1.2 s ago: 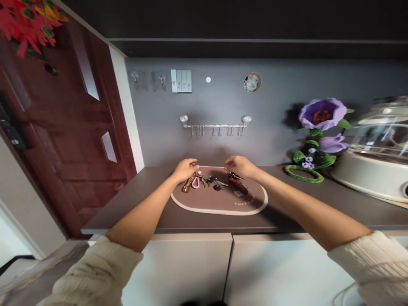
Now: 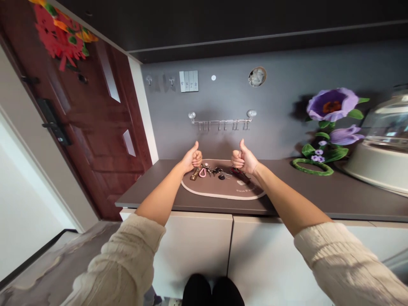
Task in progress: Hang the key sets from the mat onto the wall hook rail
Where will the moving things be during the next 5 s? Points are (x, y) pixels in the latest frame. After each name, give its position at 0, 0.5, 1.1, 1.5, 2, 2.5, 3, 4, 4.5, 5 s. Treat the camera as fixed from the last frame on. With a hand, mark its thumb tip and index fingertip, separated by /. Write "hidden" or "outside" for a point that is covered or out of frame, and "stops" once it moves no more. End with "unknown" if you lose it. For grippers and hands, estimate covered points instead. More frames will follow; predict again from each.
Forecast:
key set with brown strap fob: (194, 174) (194, 174) (194, 174) (194, 173) (201, 167) (206, 167) (208, 165) (212, 166) (209, 162) (208, 161)
left hand: (197, 141)/(196, 157) (197, 157)/(198, 158) (202, 164)/(202, 165) (196, 162)/(199, 163) (201, 154)/(200, 154) (204, 153)/(204, 153) (205, 153)/(205, 152) (205, 159)/(207, 159) (206, 152)/(205, 154) (207, 154)/(204, 153)
right hand: (243, 139)/(240, 157) (214, 152)/(213, 147) (213, 159)/(209, 158) (211, 160)/(209, 159) (210, 159)/(208, 159) (207, 156)/(207, 157) (209, 152)/(209, 154) (209, 154)/(209, 155) (209, 151)/(207, 151) (209, 153)/(210, 154)

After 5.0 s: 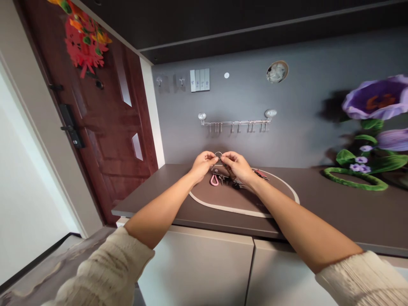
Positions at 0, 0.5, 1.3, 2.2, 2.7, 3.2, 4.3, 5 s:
key set with brown strap fob: (221, 165) (218, 159) (211, 138) (211, 143) (210, 147) (211, 143) stops
key set with pink loop: (215, 180) (215, 180) (215, 180) (215, 180) (215, 180) (215, 181) (212, 163) (214, 159)
left hand: (219, 159)/(215, 157) (215, 154)/(213, 152) (202, 153)/(204, 156) (202, 153)/(204, 157) (207, 161)/(210, 163) (219, 177)/(211, 180) (208, 156)/(208, 160) (212, 152)/(211, 154)
right hand: (221, 157)/(222, 158) (219, 151)/(220, 153) (212, 134)/(211, 134) (211, 137)/(211, 139) (214, 144)/(214, 142) (223, 158)/(223, 156) (226, 161)/(224, 161) (220, 158)/(219, 157)

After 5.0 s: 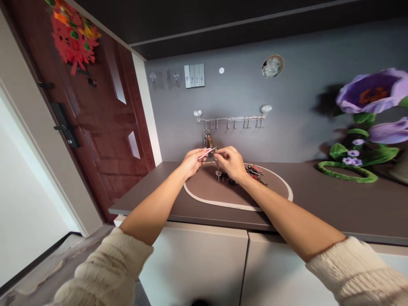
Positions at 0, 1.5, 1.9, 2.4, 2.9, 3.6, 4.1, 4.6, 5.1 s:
key set with pink loop: (210, 156) (213, 169) (209, 164) (210, 159) (207, 139) (206, 139) (207, 142) stops
left hand: (208, 149)/(208, 151) (216, 155)/(216, 154) (212, 151)/(212, 152) (210, 148)/(210, 148) (203, 147)/(205, 151) (202, 147)/(205, 152) (202, 148)/(205, 152) (203, 149)/(206, 154) (209, 158)/(210, 159)
right hand: (216, 154)/(216, 154) (218, 150)/(217, 151) (216, 154)/(216, 155) (215, 147)/(216, 150) (214, 131)/(215, 132) (214, 130)/(213, 130) (214, 133)/(212, 133) (216, 135)/(215, 135) (220, 140)/(220, 138)

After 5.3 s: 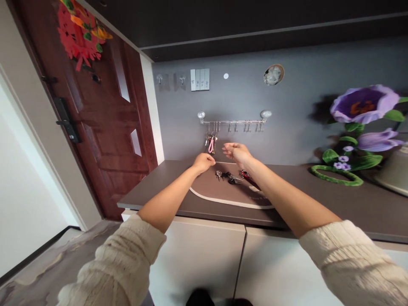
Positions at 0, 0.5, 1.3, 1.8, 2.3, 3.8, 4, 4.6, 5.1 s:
small silver key set: (219, 175) (219, 175) (217, 170) (218, 164) (221, 164) (219, 136) (218, 136) (217, 137) (217, 140)
left hand: (215, 164)/(216, 163) (221, 174)/(214, 175) (219, 164)/(216, 164) (217, 158)/(216, 158) (218, 158)/(217, 157) (213, 154)/(214, 159) stops
right hand: (226, 147)/(225, 146) (229, 159)/(226, 158) (225, 165)/(223, 163) (222, 163)/(221, 163) (224, 160)/(223, 160) (223, 128)/(222, 130) (222, 128)/(221, 129) (219, 130)/(218, 131) (219, 132)/(219, 134)

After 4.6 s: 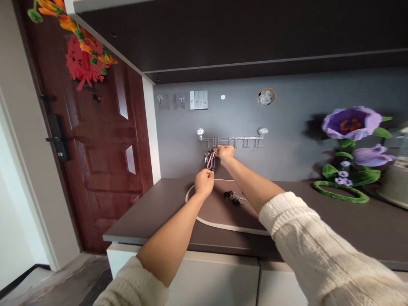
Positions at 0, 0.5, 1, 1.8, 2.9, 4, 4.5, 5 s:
small black key set: (229, 195) (229, 195) (229, 195) (228, 193) (222, 184) (224, 180) (226, 179) (228, 177)
left hand: (212, 172)/(213, 176) (212, 172)/(214, 177) (219, 179)/(218, 180) (227, 197)/(225, 198) (219, 179)/(221, 184) (221, 176)/(223, 177) (223, 181)/(225, 183) (222, 180)/(224, 186)
right hand: (218, 146)/(217, 147) (218, 148)/(217, 151) (224, 150)/(222, 152) (234, 175)/(233, 177) (227, 183)/(227, 183) (229, 178)/(227, 179) (231, 175)/(229, 177) (232, 171)/(230, 173)

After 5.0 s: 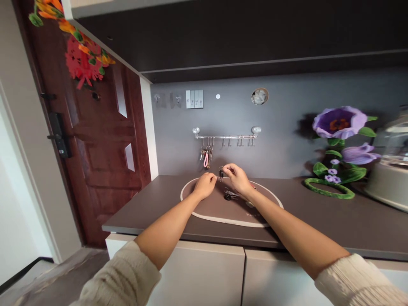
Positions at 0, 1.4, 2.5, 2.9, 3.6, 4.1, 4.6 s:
small black key set: (221, 173) (214, 149) (213, 152) stops
key set with round black fob: (229, 196) (229, 196) (229, 196) (229, 196) (227, 197) (227, 195) (223, 187)
left hand: (215, 177)/(217, 182) (215, 174)/(216, 178) (216, 175)/(218, 179) (220, 180)/(221, 182) (224, 194)/(231, 194) (223, 191)/(224, 193) (223, 182)/(222, 182)
right hand: (224, 168)/(223, 170) (216, 146)/(214, 146) unknown

